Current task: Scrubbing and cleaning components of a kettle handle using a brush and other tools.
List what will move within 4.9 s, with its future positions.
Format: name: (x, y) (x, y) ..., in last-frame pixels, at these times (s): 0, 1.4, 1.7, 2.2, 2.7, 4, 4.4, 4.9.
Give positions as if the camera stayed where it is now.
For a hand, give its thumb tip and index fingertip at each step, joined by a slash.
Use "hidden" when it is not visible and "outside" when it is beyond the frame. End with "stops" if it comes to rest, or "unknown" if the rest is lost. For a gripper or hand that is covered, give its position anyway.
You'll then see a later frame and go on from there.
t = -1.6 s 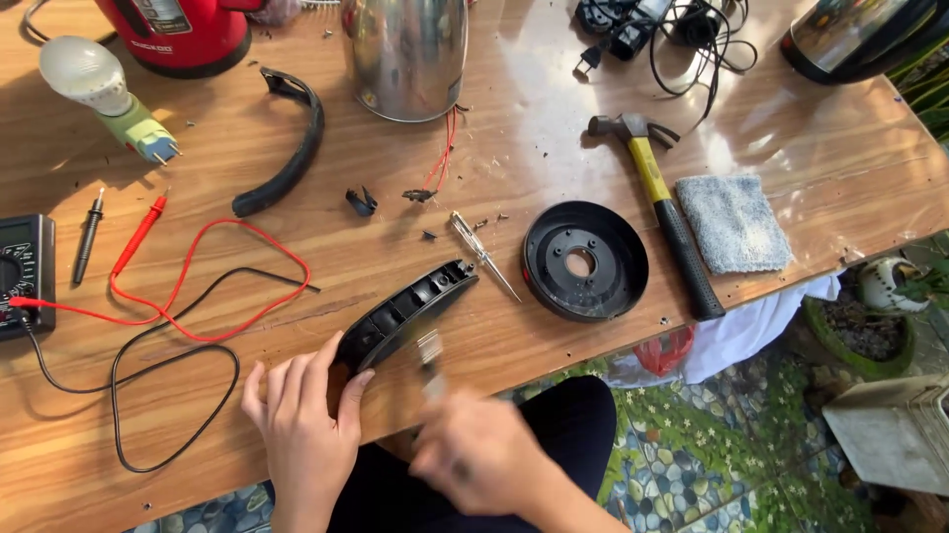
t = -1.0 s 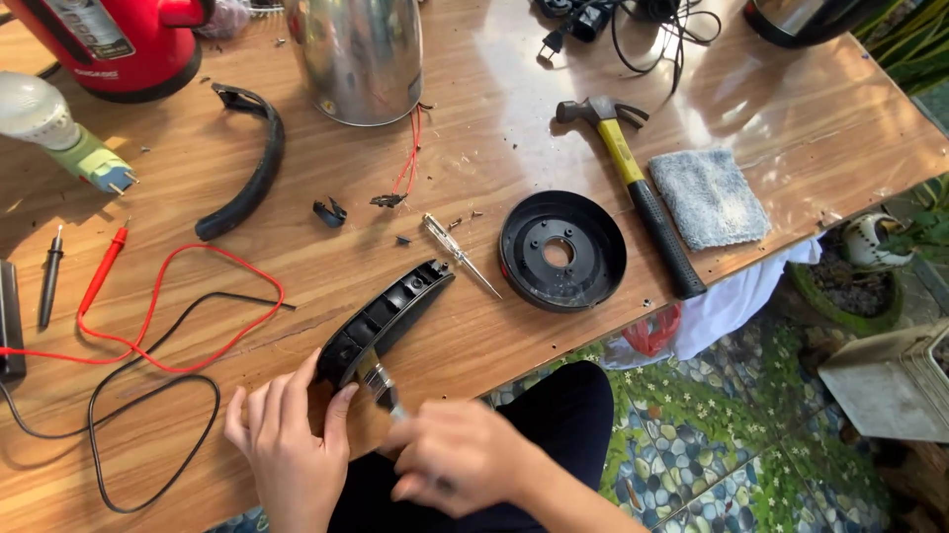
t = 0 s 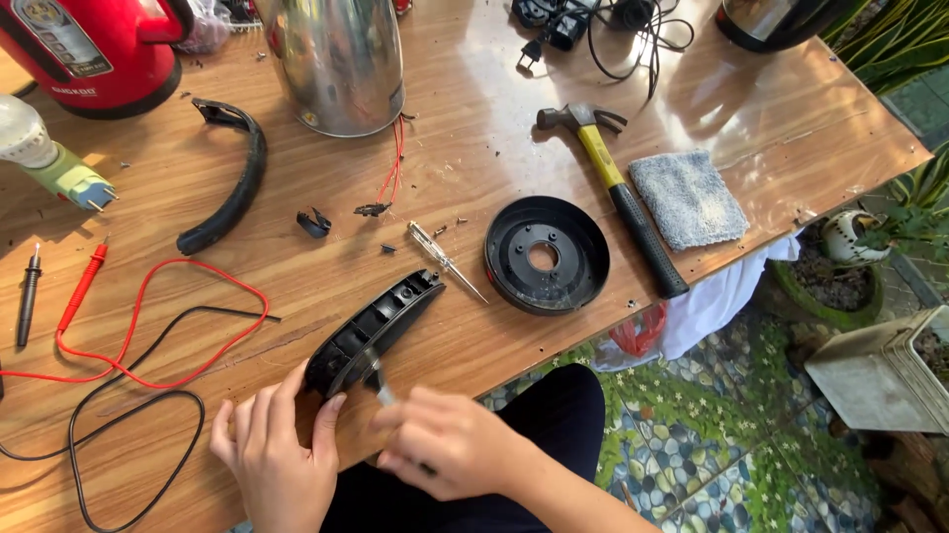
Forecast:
small brush with grey handle: (385, 397) (431, 349) (403, 372) (428, 345) (421, 358) (428, 383) (437, 364) (443, 371)
right hand: (398, 433)/(400, 425) (417, 379)/(419, 389) (407, 408)/(408, 410) (427, 368)/(414, 387) (414, 384)/(422, 406) (451, 400)/(443, 406) (461, 379)/(452, 384) (466, 388)/(456, 389)

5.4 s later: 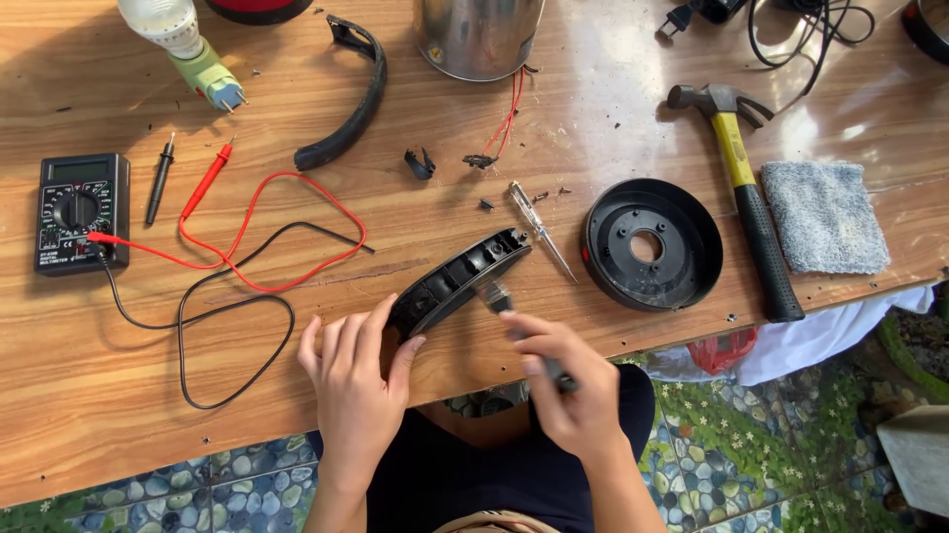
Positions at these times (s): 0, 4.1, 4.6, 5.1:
left hand: (420, 336)/(393, 299) outside/(500, 510) (277, 507)/(365, 342) (262, 455)/(367, 420)
right hand: (548, 352)/(533, 351) (551, 353)/(553, 332) (531, 364)/(527, 348) (533, 356)/(529, 350)

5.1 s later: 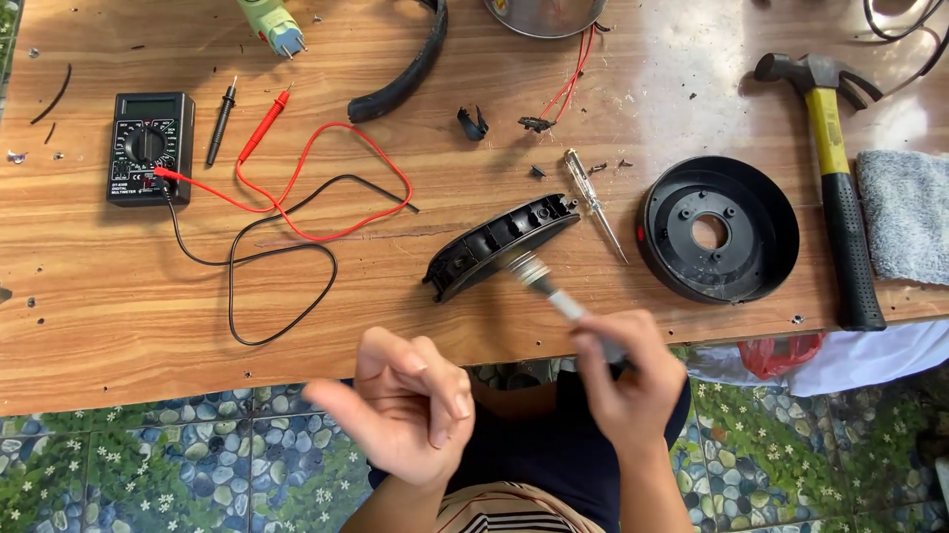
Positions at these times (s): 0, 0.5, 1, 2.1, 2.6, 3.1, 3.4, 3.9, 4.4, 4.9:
small brush with grey handle: (564, 303) (559, 298) (597, 279) (566, 318) (595, 293) (596, 297) (583, 306) (563, 303) (532, 321) (514, 348)
left hand: (314, 394)/(415, 375) (472, 284)/(437, 236) (470, 289)/(447, 248) (462, 292)/(442, 246) stops
right hand: (584, 335)/(580, 328) (579, 332)/(572, 318) (610, 316)/(600, 294) (578, 341)/(564, 330) (609, 331)/(604, 315) (618, 335)/(607, 320) (598, 348)/(592, 331) (564, 339)/(562, 338) (538, 370)/(537, 349) (523, 402)/(524, 372)

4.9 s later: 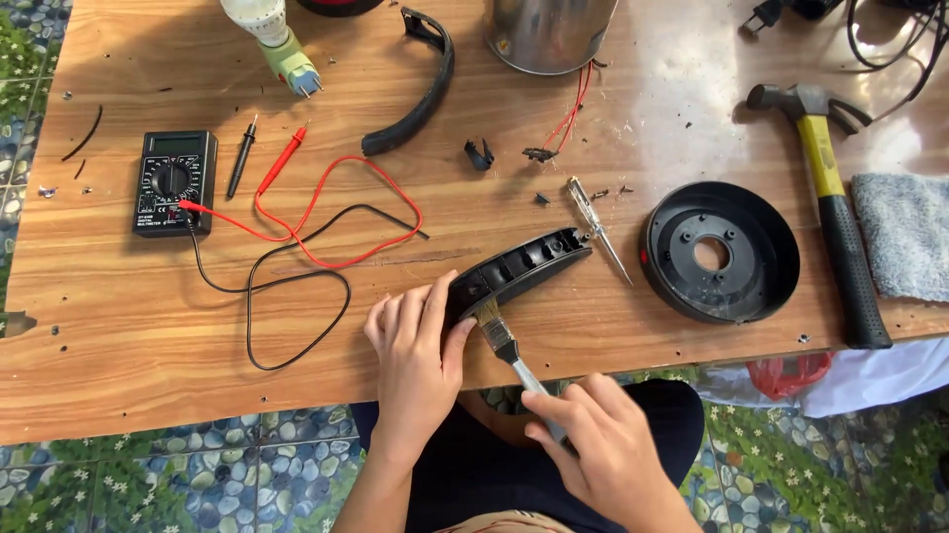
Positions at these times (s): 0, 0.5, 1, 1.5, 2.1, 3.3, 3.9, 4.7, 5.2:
small brush with grey handle: (522, 372) (526, 374) (528, 369) (538, 343) (582, 330) (582, 324) (553, 353) (527, 356) (528, 364)
right hand: (532, 425)/(532, 395) (537, 425)/(535, 399) (536, 417)/(537, 388) (547, 382)/(550, 368) (598, 374)/(592, 351) (595, 350)/(594, 341) (534, 416)/(532, 395) (539, 406)/(531, 391) (554, 422)/(535, 398)

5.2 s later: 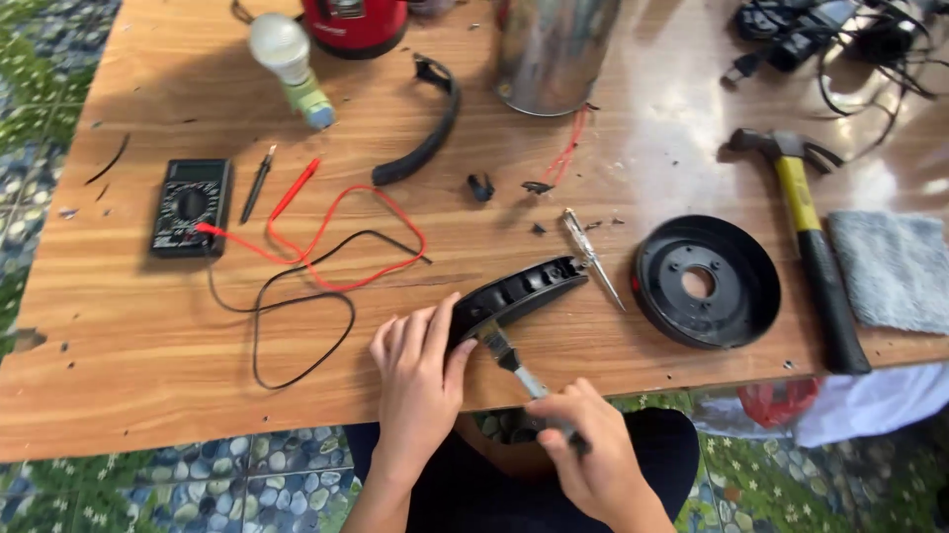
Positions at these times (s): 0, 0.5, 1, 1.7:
small brush with grey handle: (525, 379) (525, 382) (531, 385) (575, 352)
right hand: (550, 435)/(532, 413) (544, 433)/(530, 416) (548, 441)/(534, 417) (584, 392)/(572, 375)

